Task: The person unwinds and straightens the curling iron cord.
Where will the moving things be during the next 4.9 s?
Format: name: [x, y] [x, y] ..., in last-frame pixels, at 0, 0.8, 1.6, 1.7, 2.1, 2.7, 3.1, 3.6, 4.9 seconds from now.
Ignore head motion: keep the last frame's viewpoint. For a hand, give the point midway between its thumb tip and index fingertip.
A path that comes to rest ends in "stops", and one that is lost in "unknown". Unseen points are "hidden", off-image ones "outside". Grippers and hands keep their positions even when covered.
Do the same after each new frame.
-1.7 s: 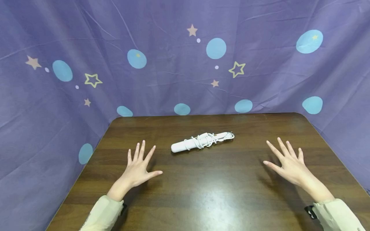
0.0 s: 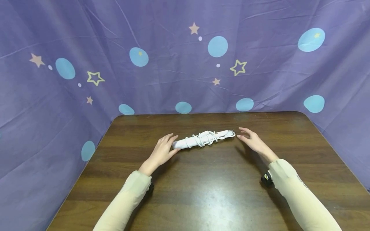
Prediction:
white curling iron with cord: [203, 139] [204, 139] [205, 140] [205, 141] [207, 144] [207, 149] [207, 149] [207, 147] [205, 145]
left hand: [175, 142] [181, 143] [178, 146] [178, 147] [178, 150] [177, 154] [178, 153] [178, 152] [177, 150]
right hand: [235, 132] [228, 132] [230, 131] [231, 132] [236, 136] [238, 144] [240, 146] [235, 148] [231, 154]

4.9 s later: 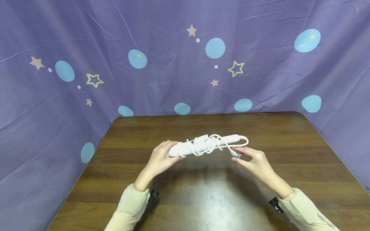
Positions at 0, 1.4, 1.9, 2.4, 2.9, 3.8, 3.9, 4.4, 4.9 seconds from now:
white curling iron with cord: [204, 146] [200, 149] [197, 145] [193, 142] [191, 144] [190, 151] [190, 151] [186, 151] [180, 150]
left hand: [176, 151] [172, 153] [169, 150] [166, 149] [164, 150] [163, 155] [163, 155] [159, 156] [154, 156]
right hand: [229, 154] [242, 136] [241, 147] [241, 160] [246, 158] [254, 127] [254, 125] [262, 125] [270, 135]

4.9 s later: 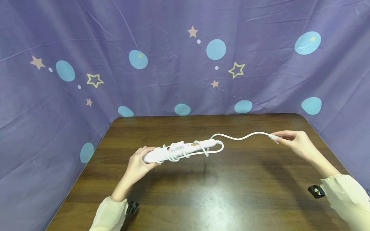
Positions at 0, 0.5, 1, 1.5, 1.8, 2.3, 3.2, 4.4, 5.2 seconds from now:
right hand: [270, 137] [273, 149] [277, 160] [278, 169] [278, 171] [275, 170] [240, 158] [208, 159] [208, 158]

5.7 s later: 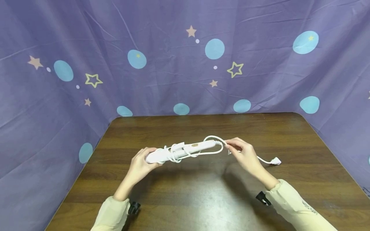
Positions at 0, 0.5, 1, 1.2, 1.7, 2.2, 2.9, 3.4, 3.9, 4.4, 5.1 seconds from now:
white curling iron with cord: [180, 151] [180, 150] [178, 144] [177, 144] [176, 145] [177, 149] [177, 153] [172, 146] [167, 143] stops
left hand: [155, 158] [154, 158] [153, 154] [152, 154] [151, 154] [152, 157] [151, 160] [146, 156] [143, 154] stops
right hand: [221, 144] [222, 142] [219, 156] [219, 159] [224, 157] [231, 137] [232, 129] [232, 132] [233, 137] [232, 144] [229, 154]

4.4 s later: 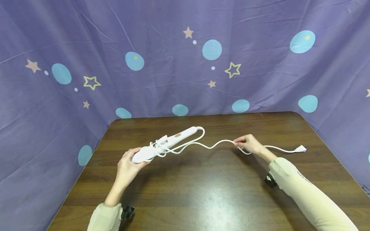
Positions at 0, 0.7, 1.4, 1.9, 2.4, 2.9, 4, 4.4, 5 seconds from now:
white curling iron with cord: [165, 144] [165, 144] [167, 145] [168, 144] [169, 145] [170, 146] [172, 146] stops
left hand: [141, 156] [141, 157] [143, 157] [144, 156] [145, 156] [146, 157] stops
right hand: [231, 144] [228, 154] [228, 151] [225, 145] [210, 152] [196, 159] [176, 161] [174, 164] [176, 158]

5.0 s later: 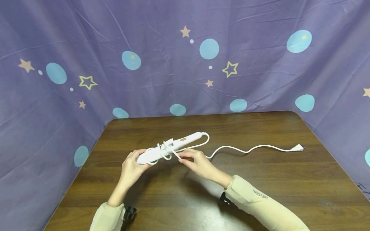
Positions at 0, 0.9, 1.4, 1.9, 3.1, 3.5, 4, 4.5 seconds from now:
white curling iron with cord: [170, 148] [168, 151] [166, 154] [166, 156] [159, 144] [160, 145] [164, 148] [168, 160]
left hand: [145, 158] [143, 160] [141, 162] [139, 163] [134, 157] [136, 157] [138, 159] [142, 165]
right hand: [173, 158] [185, 142] [192, 137] [197, 134] [197, 159] [199, 159] [205, 140] [210, 122]

